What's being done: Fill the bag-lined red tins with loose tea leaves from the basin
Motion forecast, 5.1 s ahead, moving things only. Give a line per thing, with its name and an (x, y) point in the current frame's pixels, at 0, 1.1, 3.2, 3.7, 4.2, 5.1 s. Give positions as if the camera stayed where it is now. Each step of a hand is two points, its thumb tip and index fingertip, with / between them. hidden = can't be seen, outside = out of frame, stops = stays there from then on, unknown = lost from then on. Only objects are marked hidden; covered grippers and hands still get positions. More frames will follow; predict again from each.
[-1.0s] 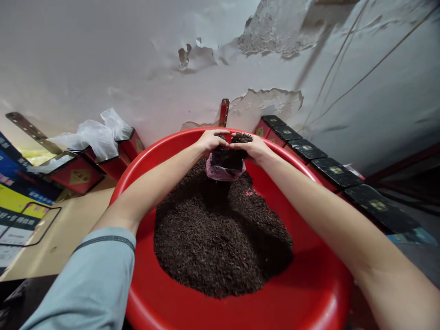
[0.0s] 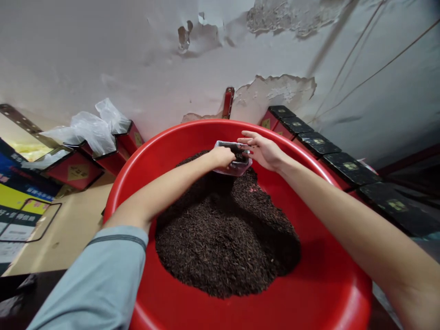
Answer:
red tea tin: (230, 165) (217, 157) (185, 170) (189, 171) stops
clear plastic liner bag: (232, 160) (214, 151) (185, 168) stops
left hand: (229, 169)/(233, 162) (204, 160)/(219, 124) (187, 167)/(189, 166) (181, 166)/(186, 166) (192, 169)/(193, 169) unknown
right hand: (245, 142)/(237, 134) (255, 163)/(256, 161) (212, 183)/(216, 163) (210, 182)/(214, 165) (205, 178)/(210, 164) (206, 180)/(211, 164)

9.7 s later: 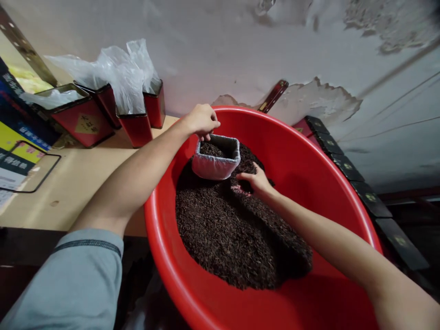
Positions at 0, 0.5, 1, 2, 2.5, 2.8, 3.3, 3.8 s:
left hand: (223, 125)/(218, 130) (219, 124)/(218, 132) (215, 132)/(221, 140) (217, 138)/(221, 139) (219, 139)/(220, 142) (218, 140)/(220, 142) (220, 133)/(220, 135) (216, 128)/(213, 133)
right hand: (236, 173)/(239, 163) (230, 114)/(243, 111) (228, 115)/(241, 108) (272, 141)/(264, 153) (237, 159)/(232, 162) (219, 199)/(222, 185) (223, 217)/(223, 200) (225, 126)/(242, 118)

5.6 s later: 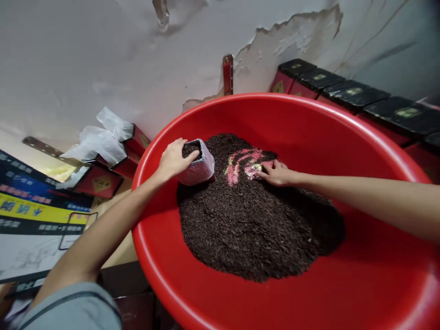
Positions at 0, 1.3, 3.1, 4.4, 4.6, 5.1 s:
left hand: (191, 151)/(186, 141) (176, 139)/(185, 139) (204, 154)/(194, 136) (200, 158)/(188, 139) (204, 163)/(178, 138) (189, 144)/(188, 130)
right hand: (253, 169)/(260, 163) (196, 117)/(204, 129) (236, 202)/(239, 189) (239, 200)/(241, 199) stops

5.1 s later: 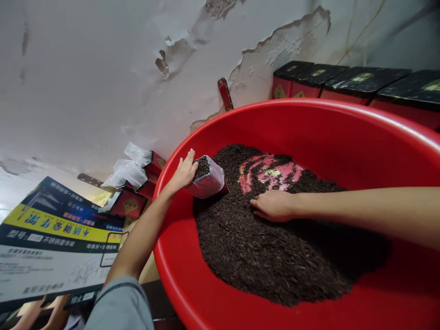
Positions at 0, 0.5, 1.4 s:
right hand: (255, 212)/(257, 209) (257, 212)/(257, 210) (254, 212)/(263, 216)

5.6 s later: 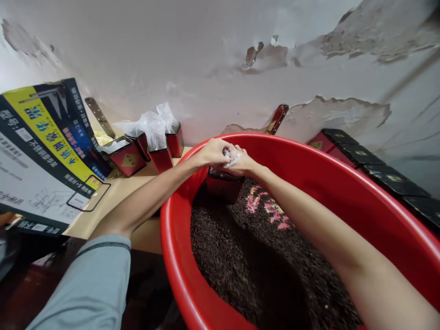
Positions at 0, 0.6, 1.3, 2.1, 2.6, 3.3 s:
red tea tin: (224, 184) (224, 184) (237, 198) (267, 223) (274, 223) (270, 221)
clear plastic liner bag: (230, 159) (224, 162) (240, 182) (272, 206) (267, 196) (271, 204)
left hand: (225, 161)/(231, 160) (225, 173)/(225, 150) (226, 204)/(253, 171) (236, 178)/(242, 168) (282, 238)/(259, 181) (264, 233)/(282, 182)
right hand: (214, 164)/(219, 154) (224, 167)/(222, 162) (241, 175)/(224, 147) (262, 189)/(257, 160) (265, 190)/(261, 163) (281, 193)/(257, 165)

